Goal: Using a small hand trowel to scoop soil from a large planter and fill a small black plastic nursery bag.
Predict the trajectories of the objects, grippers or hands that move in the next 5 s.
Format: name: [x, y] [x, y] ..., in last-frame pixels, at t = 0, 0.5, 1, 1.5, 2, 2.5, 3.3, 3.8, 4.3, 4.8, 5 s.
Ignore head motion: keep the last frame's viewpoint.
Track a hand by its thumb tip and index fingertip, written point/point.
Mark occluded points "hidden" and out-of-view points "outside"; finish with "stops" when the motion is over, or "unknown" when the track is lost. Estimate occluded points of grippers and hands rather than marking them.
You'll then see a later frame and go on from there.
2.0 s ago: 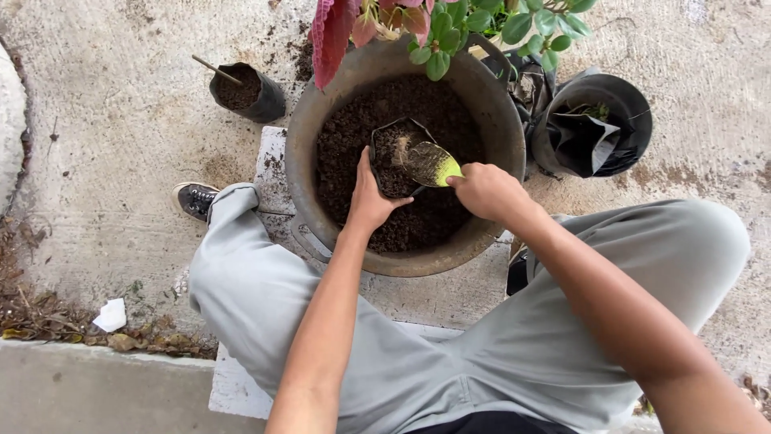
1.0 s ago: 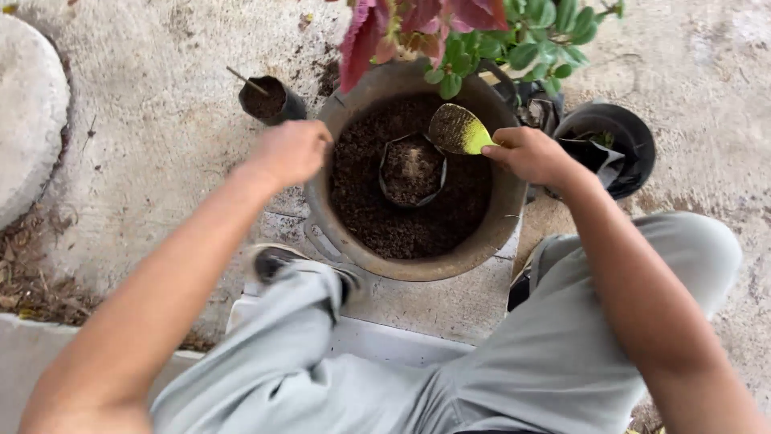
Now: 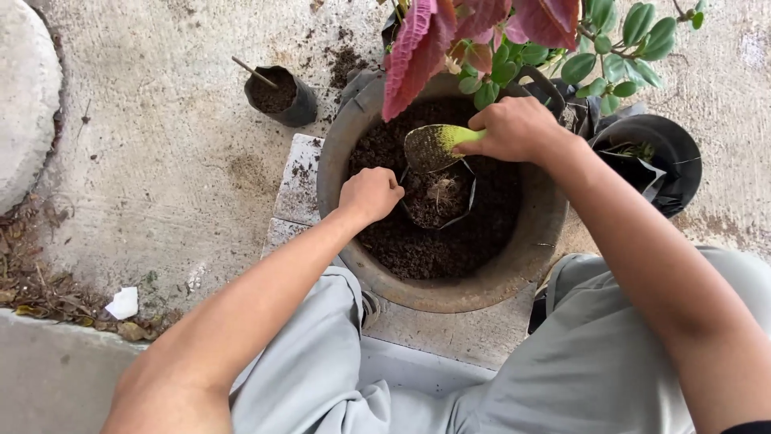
lime green hand trowel: [443, 143] [460, 133] [481, 153] [478, 153] [479, 148] [486, 154] [503, 162] [483, 191] [466, 209] [443, 222] [457, 225]
left hand: [396, 189]/[392, 199] [375, 196]/[362, 205] [564, 426]/[536, 426] [558, 219]/[546, 221] [467, 304]/[467, 301] [459, 355]/[469, 343] [397, 180]/[396, 161] [448, 176]/[437, 173] [444, 175]/[434, 172] [444, 173]/[436, 169] [448, 189]/[443, 174]
right hand: [458, 150]/[487, 145] [474, 148]/[503, 147] [495, 164]/[518, 167] [491, 163]/[513, 166] [492, 154]/[513, 160] [497, 165]/[516, 168] [518, 189]/[534, 193] [489, 210]/[510, 217] [469, 225]/[493, 232] [442, 242]/[467, 248] [462, 246]/[486, 252]

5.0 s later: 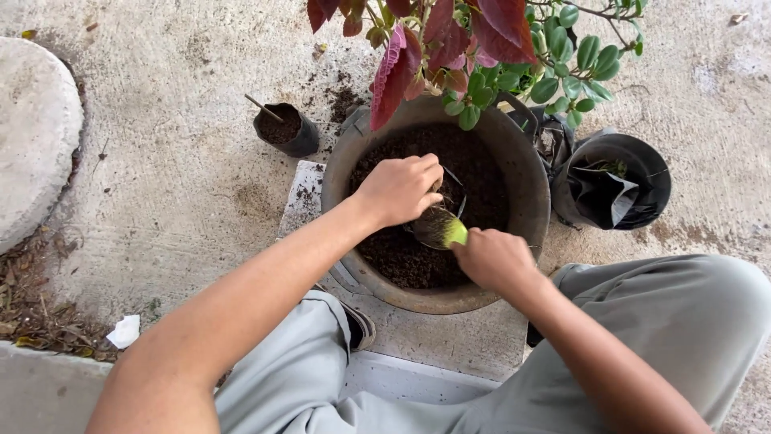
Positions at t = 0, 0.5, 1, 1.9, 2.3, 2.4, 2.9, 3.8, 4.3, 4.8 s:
lime green hand trowel: [448, 230] [430, 215] [472, 221] [448, 158] [463, 156] [461, 162] [464, 157] [431, 153] [417, 172] [465, 169]
black nursery bag with soil and rooted stump: [438, 201] [425, 193] stops
left hand: [435, 194]/[429, 182] [380, 225]/[385, 222] [397, 212]/[391, 218] [398, 193]/[386, 194] [390, 194]/[384, 199] [390, 194]/[385, 201] [395, 189]/[384, 191] [378, 134]/[380, 132] [343, 158]/[343, 154] [379, 203]/[370, 200]
right hand: [454, 248]/[478, 254] [437, 242]/[446, 232] [492, 249]/[503, 246] [462, 171]/[473, 177] [466, 192]/[484, 185] [466, 197]/[482, 191] [467, 184]/[479, 189] [441, 159]/[466, 159] [427, 178]/[443, 165] [475, 183]/[497, 187]

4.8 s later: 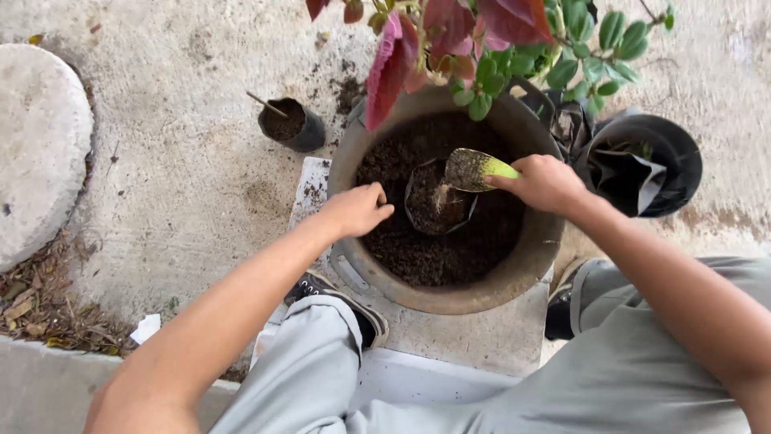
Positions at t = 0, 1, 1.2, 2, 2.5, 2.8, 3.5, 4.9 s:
lime green hand trowel: [478, 170] [483, 182] [474, 158] [454, 150] [441, 145] [464, 160] [447, 157] [431, 155]
left hand: [388, 209]/[379, 204] [407, 181]/[400, 172] [399, 188]/[388, 190] [398, 197]/[396, 207] [400, 211]/[399, 225] [398, 180]/[394, 198] [401, 177]/[396, 196] [380, 141]/[377, 153]
right hand: [489, 185]/[512, 188] [502, 195]/[528, 191] [465, 196]/[491, 196] [474, 188]/[478, 182] [467, 171]/[472, 165] [476, 202]/[478, 196] [467, 190]/[473, 183] [445, 165]/[461, 160]

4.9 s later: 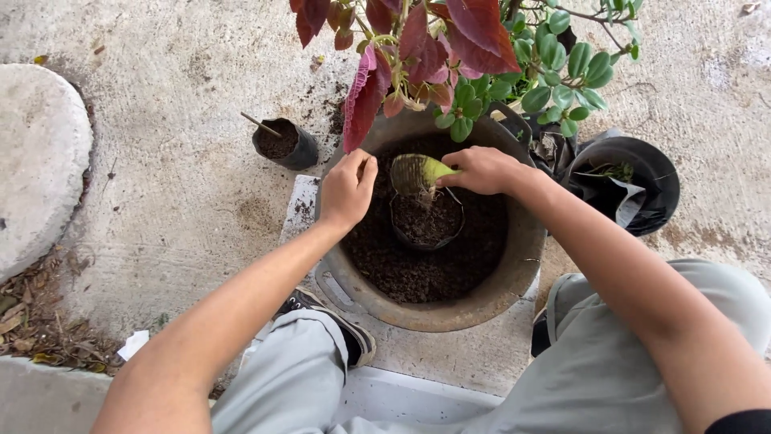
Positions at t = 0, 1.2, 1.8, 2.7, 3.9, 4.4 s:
lime green hand trowel: [425, 172] [433, 159] [429, 184] [444, 161] [461, 190] [456, 230]
left hand: [373, 159]/[372, 171] [397, 201]/[391, 208] [392, 195]/[391, 202] [398, 191]/[395, 192] [392, 192]/[390, 193] [394, 215]/[383, 230]
right hand: [438, 182]/[454, 177] [443, 169]/[465, 170] [443, 187]/[460, 182] [448, 174]/[476, 175] [466, 203]/[491, 207] [480, 243]/[499, 243]

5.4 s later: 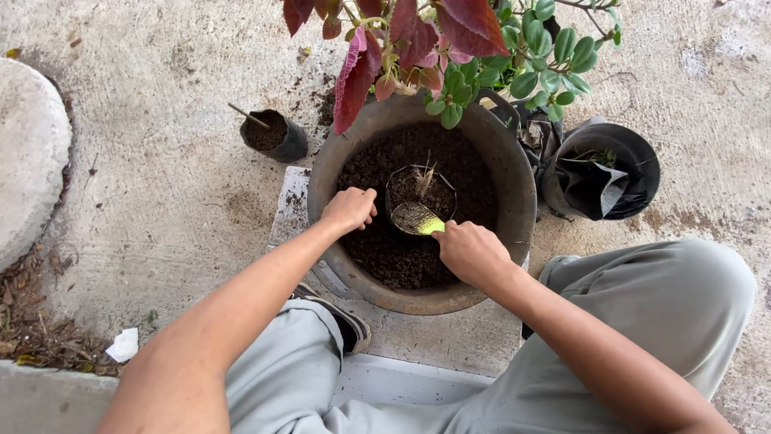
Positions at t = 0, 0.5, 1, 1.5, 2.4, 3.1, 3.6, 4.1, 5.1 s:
lime green hand trowel: [423, 222] [414, 213] [490, 191] [466, 169] [428, 156] [454, 149] [474, 212] [410, 226] [370, 204]
left hand: [372, 198]/[375, 216] [369, 193]/[372, 212] [371, 205]/[371, 204] [373, 196]/[376, 194] [333, 187]/[325, 165] [326, 190]/[325, 168] [332, 191]/[325, 172] [334, 194]/[327, 176] [326, 206]/[324, 176]
right hand: [437, 237]/[453, 241] [430, 230]/[443, 234] [517, 206]/[525, 214] [474, 181]/[476, 190] [436, 164]/[443, 163] [475, 158]/[477, 162] [487, 238]/[488, 238] [444, 243]/[431, 249] [370, 219]/[369, 223]

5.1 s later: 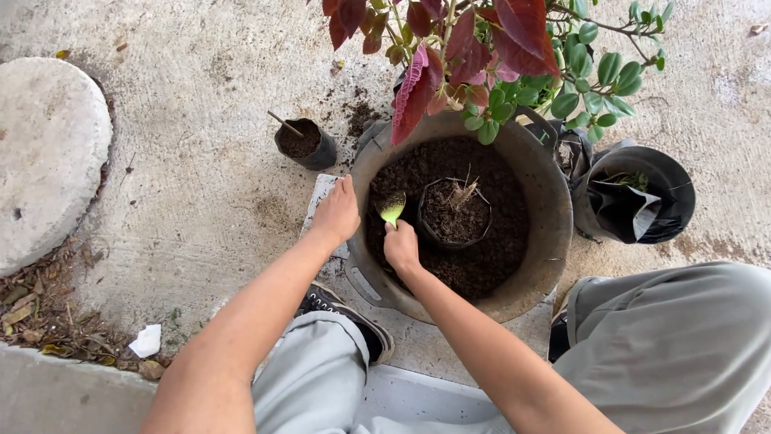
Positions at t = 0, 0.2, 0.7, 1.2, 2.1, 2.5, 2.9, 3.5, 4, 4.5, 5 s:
lime green hand trowel: [392, 210] [392, 207] [416, 227] [414, 254] [395, 195] [397, 223] [427, 238] [483, 254] [449, 229] [450, 246] [438, 206]
left hand: [348, 210]/[347, 179] [348, 212]/[347, 180] [346, 213]/[346, 178] [345, 211]/[343, 177] [346, 211]/[345, 178] [348, 208]/[347, 179] [348, 206]/[342, 178] [425, 201]/[410, 216] [411, 196]/[402, 211] [414, 188]/[412, 184] [383, 177]/[387, 173]
right hand: [391, 225]/[389, 229] [396, 223]/[394, 224] [435, 248]/[425, 248] [431, 277]/[424, 279] [393, 215]/[393, 214] [408, 240]/[399, 242] [449, 264]/[432, 268] [501, 283]/[507, 278] [466, 249]/[472, 253] [459, 263]/[472, 271] [451, 228]/[455, 240]

